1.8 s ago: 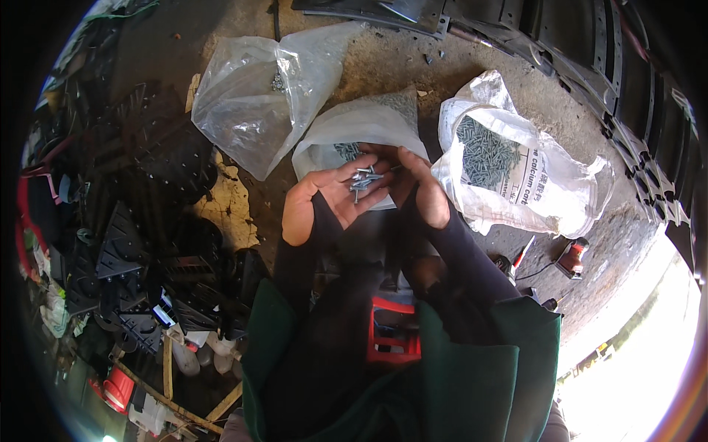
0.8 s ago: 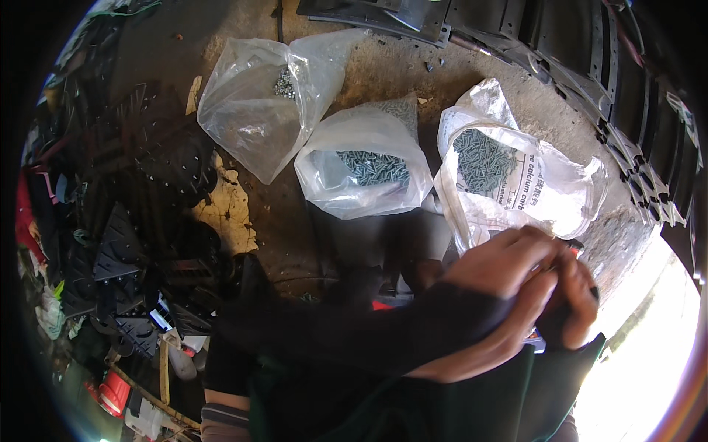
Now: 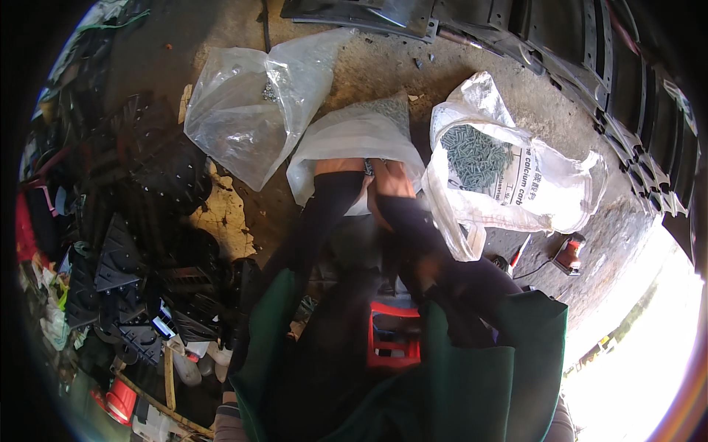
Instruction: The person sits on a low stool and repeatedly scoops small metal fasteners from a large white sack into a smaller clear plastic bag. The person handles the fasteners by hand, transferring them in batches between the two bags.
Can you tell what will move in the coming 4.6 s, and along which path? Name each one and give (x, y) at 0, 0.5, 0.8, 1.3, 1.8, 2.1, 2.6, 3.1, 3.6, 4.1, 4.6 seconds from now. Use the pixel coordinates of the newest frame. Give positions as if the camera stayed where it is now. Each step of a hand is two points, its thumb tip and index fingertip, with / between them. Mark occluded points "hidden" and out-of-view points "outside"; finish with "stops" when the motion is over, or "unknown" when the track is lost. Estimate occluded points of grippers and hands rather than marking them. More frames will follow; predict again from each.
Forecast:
handful of silver screws: hidden (367, 176) (372, 177) (368, 176) (374, 175) (373, 178) (371, 170) (369, 168) (375, 186) (452, 277) hidden
left hand: (365, 172)/(360, 145) (350, 169)/(358, 168) (352, 176)/(370, 161) (339, 182)/(361, 165) (371, 190)/(372, 172) (363, 184)/(368, 165) (380, 192)/(372, 184) (382, 188)/(378, 185) (306, 203)/(308, 202) (282, 209)/(287, 211) (251, 90)/(245, 85)
right hand: (374, 181)/(370, 162) (383, 162)/(381, 146) (390, 148)/(374, 142) (389, 145)/(362, 139) (382, 153)/(353, 149) (380, 152)/(352, 148) (396, 155)/(357, 152) (399, 151)/(356, 153) (388, 160)/(353, 162) (516, 245)/(431, 233) (530, 169)/(512, 148)

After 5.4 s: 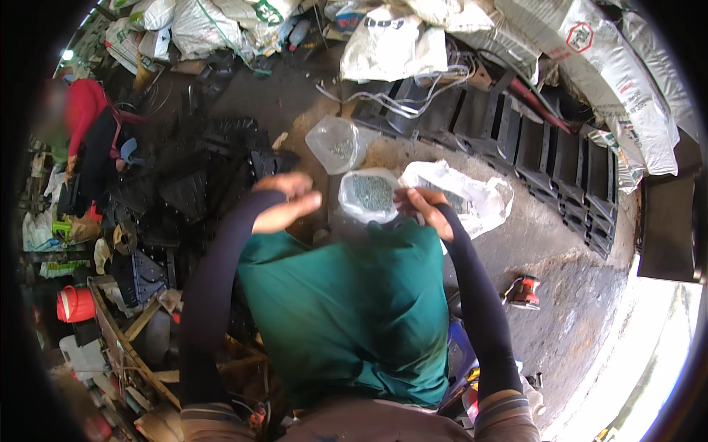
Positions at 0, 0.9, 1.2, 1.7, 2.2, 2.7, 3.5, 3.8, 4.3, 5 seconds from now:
left hand: (312, 205)/(302, 190) (298, 210)/(287, 212) (308, 212)/(296, 206) (254, 242)/(261, 241) (344, 204)/(349, 201) (349, 218)/(349, 215) (352, 225)/(350, 232) (343, 210)/(340, 214) (357, 226)/(360, 217) (356, 201)/(356, 190)
right hand: (415, 188)/(402, 196) (511, 203)/(489, 203) (503, 201)/(481, 197) (472, 201)/(453, 202) (409, 214)/(397, 211) (400, 218)/(401, 217) (391, 209)/(394, 191) (406, 206)/(406, 195) (378, 215)/(371, 203) (373, 219)/(370, 211)

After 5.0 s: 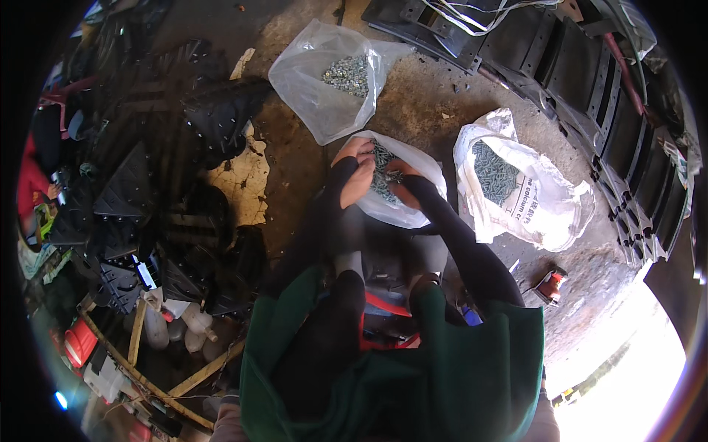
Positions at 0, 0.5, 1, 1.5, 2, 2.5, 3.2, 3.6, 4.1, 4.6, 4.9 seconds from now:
handful of silver screws: (386, 175) (396, 183) (390, 191) (386, 192) (383, 196) (386, 194) (379, 200) (379, 196) (380, 192) (381, 188) (384, 202)
left hand: (368, 161)/(368, 139) (376, 162)/(391, 160) (372, 164)/(387, 163) (371, 166)/(386, 165) (371, 166)/(390, 168) (369, 163)/(389, 165) (377, 180)/(398, 181) (379, 179)/(399, 175) (373, 175)/(391, 169) (371, 170)/(392, 167) (367, 185)/(392, 178)
right hand: (393, 182)/(388, 167) (419, 175)/(394, 167) (410, 184)/(387, 172) (400, 196)/(384, 178) (401, 200)/(383, 176) (401, 194)/(388, 172) (394, 203)/(385, 179) (395, 203)/(380, 180) (377, 177)/(362, 146) (424, 182)/(423, 167) (419, 170)/(392, 168)

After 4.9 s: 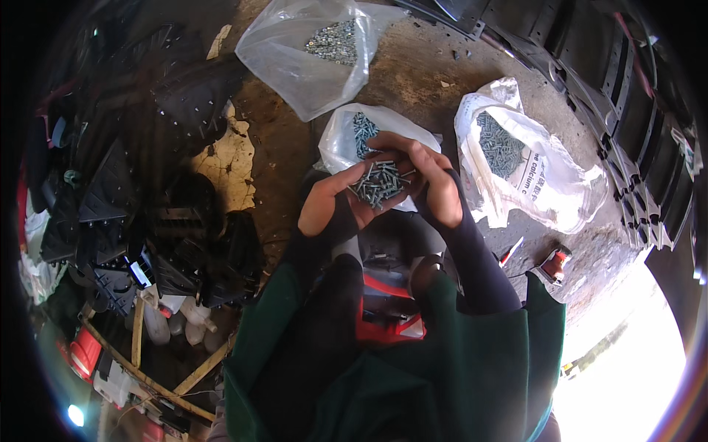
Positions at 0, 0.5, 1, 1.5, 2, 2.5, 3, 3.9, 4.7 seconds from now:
handful of silver screws: (378, 182) (382, 185) (387, 184) (510, 281) hidden hidden hidden hidden hidden
left hand: (359, 164)/(387, 155) (354, 173)/(385, 164) (350, 175)/(388, 175) (511, 268)/(507, 254) (524, 117)/(514, 118) (394, 139)/(393, 133) (371, 165)/(368, 144) (376, 160)/(376, 146) (352, 162)/(373, 160)
right hand: (418, 146)/(387, 143) (404, 142)/(374, 154) (406, 145)/(377, 156) (533, 236)/(499, 237) (509, 194)/(512, 166) (460, 258)/(462, 236) (387, 154)/(382, 140) (394, 153)/(399, 139) (413, 163)/(391, 154)

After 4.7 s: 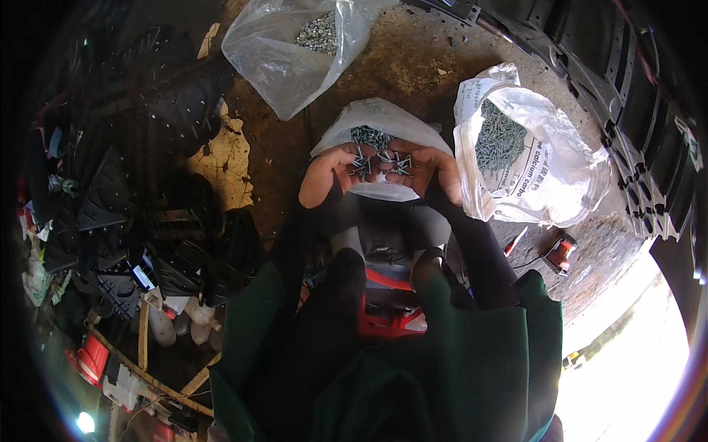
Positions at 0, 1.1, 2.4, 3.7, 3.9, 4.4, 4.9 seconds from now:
handful of silver screws: (379, 165) (527, 190) hidden hidden hidden hidden hidden
left hand: (348, 155)/(370, 153) (505, 151)/(524, 167) (366, 160)/(363, 146) (370, 152)/(381, 154) (369, 152)/(378, 153) (369, 158)/(386, 156) (369, 146)/(404, 147)
right hand: (412, 154)/(389, 146) (575, 204)/(546, 178) (395, 152)/(393, 141) (392, 187)/(374, 161) (395, 189)/(376, 159) (427, 211)/(415, 194) (416, 214)/(403, 202)

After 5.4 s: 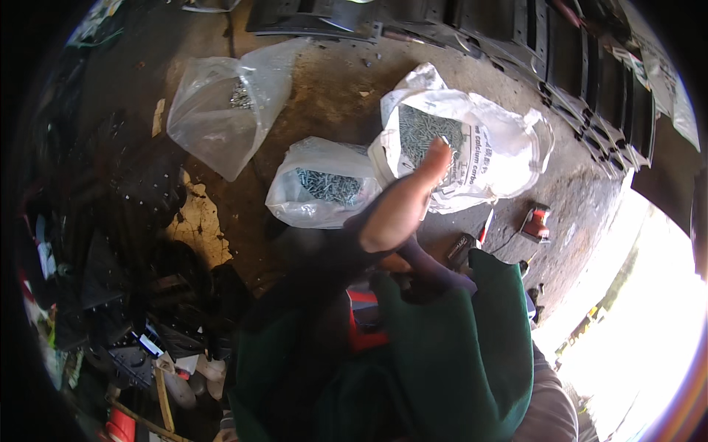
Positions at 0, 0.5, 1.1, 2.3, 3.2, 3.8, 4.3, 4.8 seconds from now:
left hand: (435, 156)/(442, 153) (288, 186)/(296, 179) (313, 183)/(313, 170) (311, 183)/(325, 176) (317, 185)/(336, 179) (308, 205)/(332, 186) (299, 206)/(329, 189) (284, 205)/(319, 191)
right hand: (367, 235)/(355, 232) (285, 180)/(249, 165) (338, 186)/(331, 172) (346, 179)/(325, 184) (375, 173)/(348, 189) (343, 172)/(318, 185) (347, 170)/(322, 176) (353, 165)/(321, 172)

